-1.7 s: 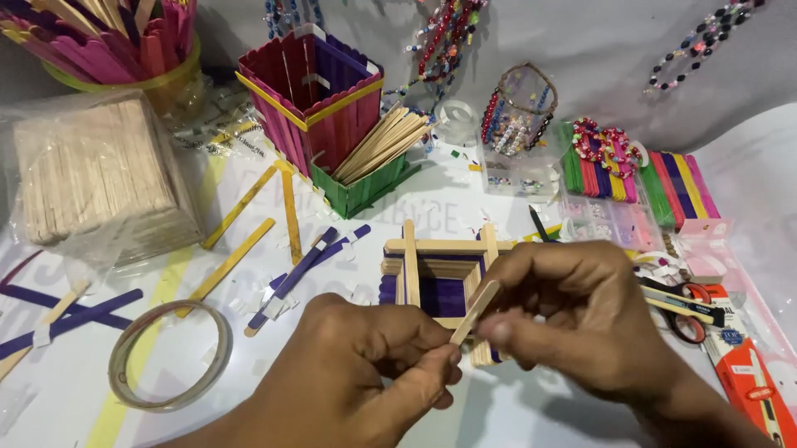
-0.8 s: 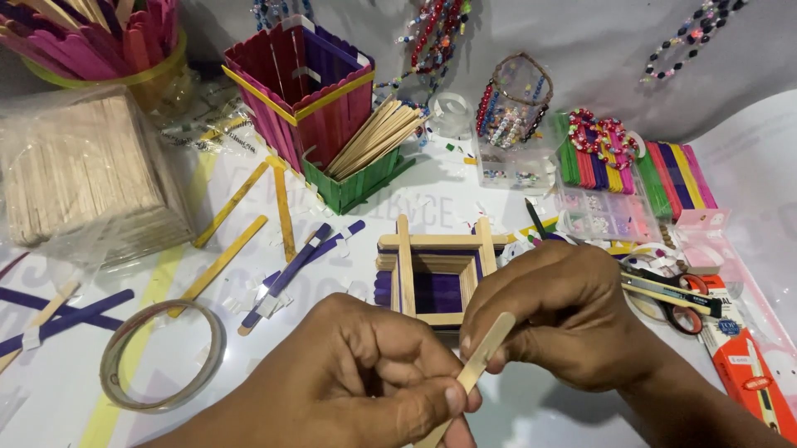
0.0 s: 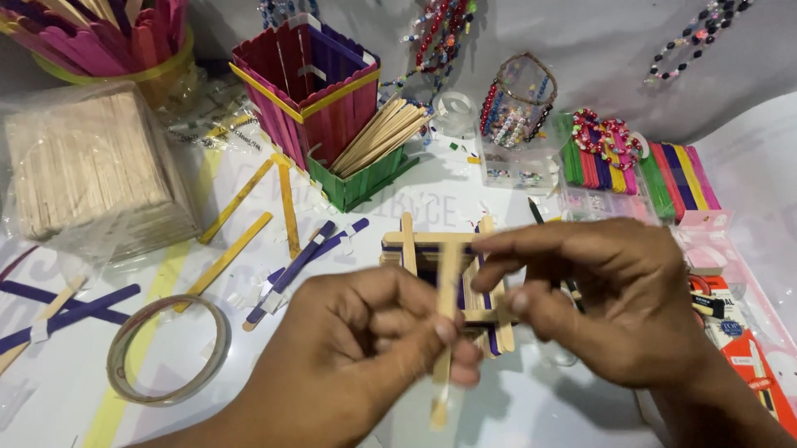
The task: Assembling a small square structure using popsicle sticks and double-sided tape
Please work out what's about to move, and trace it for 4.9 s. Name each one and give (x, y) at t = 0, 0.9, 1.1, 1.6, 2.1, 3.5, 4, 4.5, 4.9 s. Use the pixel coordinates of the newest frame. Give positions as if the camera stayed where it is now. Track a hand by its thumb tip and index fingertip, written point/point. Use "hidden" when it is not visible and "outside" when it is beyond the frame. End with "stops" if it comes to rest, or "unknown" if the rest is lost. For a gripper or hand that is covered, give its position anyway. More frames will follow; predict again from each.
plain wooden popsicle stick: (445, 333) (491, 366) (480, 353) (474, 334) (467, 360) (462, 305) (462, 371) (475, 349) (467, 373)
left hand: (451, 327)/(458, 333) (415, 304)/(434, 193) (485, 394)/(498, 352) (484, 362)/(482, 377) (489, 372)/(490, 387) (462, 329)/(447, 322) (475, 364)/(480, 362) (473, 366)/(470, 362) (452, 388)/(471, 386)
right hand: (507, 292)/(481, 244) (566, 302)/(559, 300) (516, 325)/(527, 317) (487, 327)/(490, 322) (491, 318)/(480, 319) (468, 308)/(499, 312) (500, 322)/(504, 305) (478, 346)/(480, 336) (469, 374)/(474, 363)

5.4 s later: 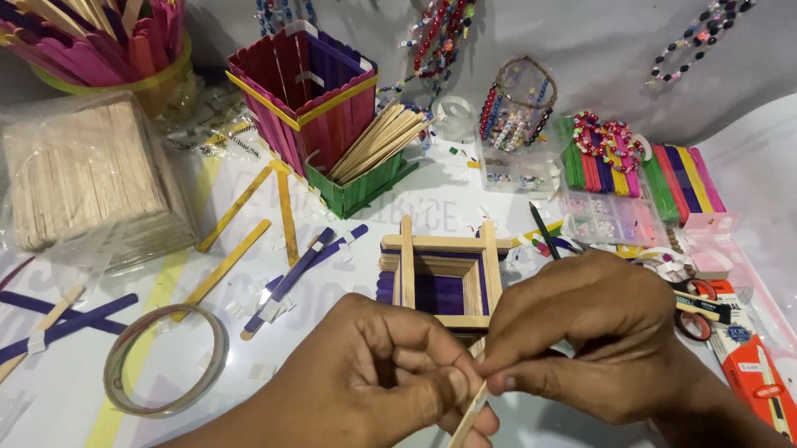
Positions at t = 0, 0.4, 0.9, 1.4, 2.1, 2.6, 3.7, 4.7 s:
plain wooden popsicle stick: (471, 411) (469, 384) (476, 426) (477, 414) (469, 414) (470, 387) (476, 388) (459, 372)
left hand: (474, 381)/(486, 398) (464, 390)/(470, 397) (482, 409)/(489, 409) (478, 406)/(481, 402) (474, 400)/(476, 416) (430, 407)/(442, 407) (454, 414)/(460, 404) (437, 372)/(425, 390)
right hand: (486, 389)/(481, 367) (474, 375)/(470, 358) (520, 390)/(505, 393) (513, 377)/(504, 377) (523, 364)/(489, 381) (528, 369)/(484, 372) (529, 368)/(487, 371) (470, 364)/(477, 360)

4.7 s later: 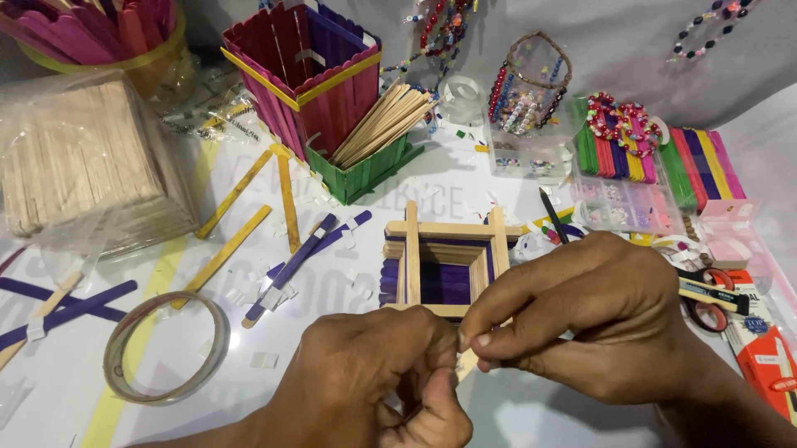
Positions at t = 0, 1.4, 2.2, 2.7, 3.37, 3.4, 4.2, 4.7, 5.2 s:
plain wooden popsicle stick: (464, 366) (457, 349) (456, 327) (464, 355) (471, 344) (470, 344) (458, 358) stops
cream and black utility knife: (707, 295) (707, 295) (622, 265) (710, 241) (486, 323) (487, 323) (512, 318) (513, 321) (507, 324)
left hand: (441, 365)/(430, 384) (435, 344)/(438, 359) (436, 328)/(434, 340) (439, 346)/(447, 372) (445, 351)/(465, 363) (445, 350)/(463, 363) (444, 349)/(443, 386) (443, 350)/(443, 388) (428, 355)/(442, 381)
right hand: (476, 357)/(484, 353) (656, 254)/(653, 156) (639, 270)/(632, 253) (714, 256)/(686, 213) (512, 334)/(502, 314) (511, 336)/(498, 315) (505, 351)/(474, 326) (495, 348)/(479, 333) (487, 353)/(478, 331)

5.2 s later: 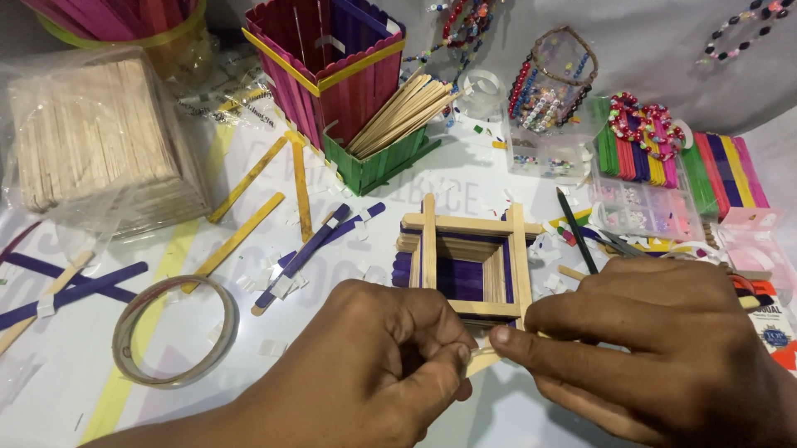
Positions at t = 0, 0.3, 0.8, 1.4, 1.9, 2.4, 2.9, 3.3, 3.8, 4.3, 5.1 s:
plain wooden popsicle stick: (478, 363) (480, 368) (485, 374) (486, 377) (487, 387) (485, 390) (490, 388) (493, 367) (491, 373) (490, 383) (494, 381)
cream and black utility knife: (543, 333) (544, 343) (565, 341) (556, 348) (560, 351) (564, 354) (568, 357) hidden hidden hidden hidden
left hand: (448, 359)/(461, 386) (454, 365)/(466, 385) (466, 362)/(470, 401) (457, 370)/(478, 395) (457, 390)/(460, 406) (452, 386)/(453, 410) (457, 389)/(471, 391) (463, 372)/(466, 384) (464, 371)/(474, 384) (458, 385)/(464, 395) (455, 383)/(464, 397)
right hand: (512, 361)/(502, 337) (512, 361)/(508, 349) (539, 372)/(518, 349) (522, 370)/(520, 355) (511, 375)/(519, 365) (507, 383)/(540, 370) (542, 384)/(522, 365) (558, 380)/(531, 351) (545, 375)/(520, 348) (538, 387)/(518, 364) (557, 384)/(537, 358)

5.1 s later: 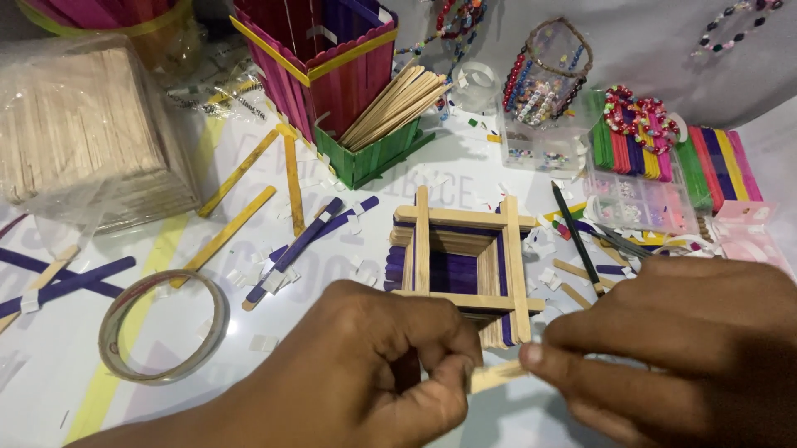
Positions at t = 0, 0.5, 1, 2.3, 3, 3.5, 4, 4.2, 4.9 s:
plain wooden popsicle stick: (488, 377) (484, 381) (485, 391) (488, 380) (493, 376) (494, 362) (471, 388) (476, 369) (466, 357)
cream and black utility knife: hidden (566, 368) hidden (591, 359) (588, 365) (615, 322) (618, 314) (614, 317) (603, 331)
left hand: (449, 380)/(457, 394) (445, 381)/(447, 400) (451, 382)/(465, 401) (458, 377)/(459, 386) (460, 361)/(468, 380) (470, 354)/(481, 360) (487, 351)/(508, 365) (495, 363)/(499, 353) (490, 336)/(495, 336)
right hand: (552, 380)/(531, 354) (546, 386)/(515, 359) (538, 387)/(511, 368) (559, 391)/(521, 365) (556, 374)/(539, 346) (521, 356)/(509, 317) (516, 328)/(533, 338) (520, 318)/(524, 325) (513, 322)/(525, 335)

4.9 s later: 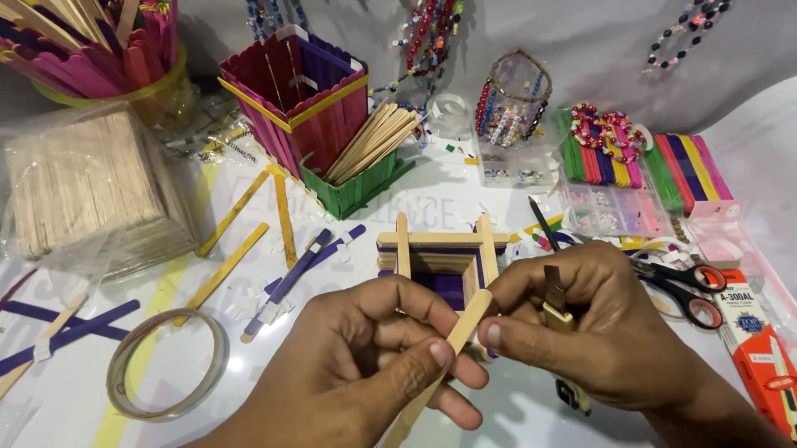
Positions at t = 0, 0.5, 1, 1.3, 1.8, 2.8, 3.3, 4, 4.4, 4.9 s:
plain wooden popsicle stick: (438, 367) (433, 365) (438, 340) (452, 325) (448, 329) (442, 348) (445, 367) (367, 261) (337, 250) (100, 157)
cream and black utility knife: (560, 333) (558, 343) (560, 346) (558, 345) (572, 366) (547, 331) (556, 325) (610, 250) (573, 286) (605, 262)
left hand: (453, 345)/(462, 345) (444, 338)/(458, 319) (458, 356)/(472, 307) (447, 359)/(471, 286) (453, 365)/(482, 281) (450, 378)/(495, 316) (459, 387)/(504, 351) (387, 274)/(409, 228) (358, 252)/(375, 215) (168, 207)/(199, 187)
right hand: (481, 331)/(494, 343) (479, 333)/(491, 345) (480, 328)/(477, 340) (478, 333)/(467, 339) (457, 331)/(469, 316) (460, 320)/(460, 323) (475, 328)/(479, 346) (585, 227)/(589, 243) (525, 226)/(536, 231) (532, 218)/(530, 216)

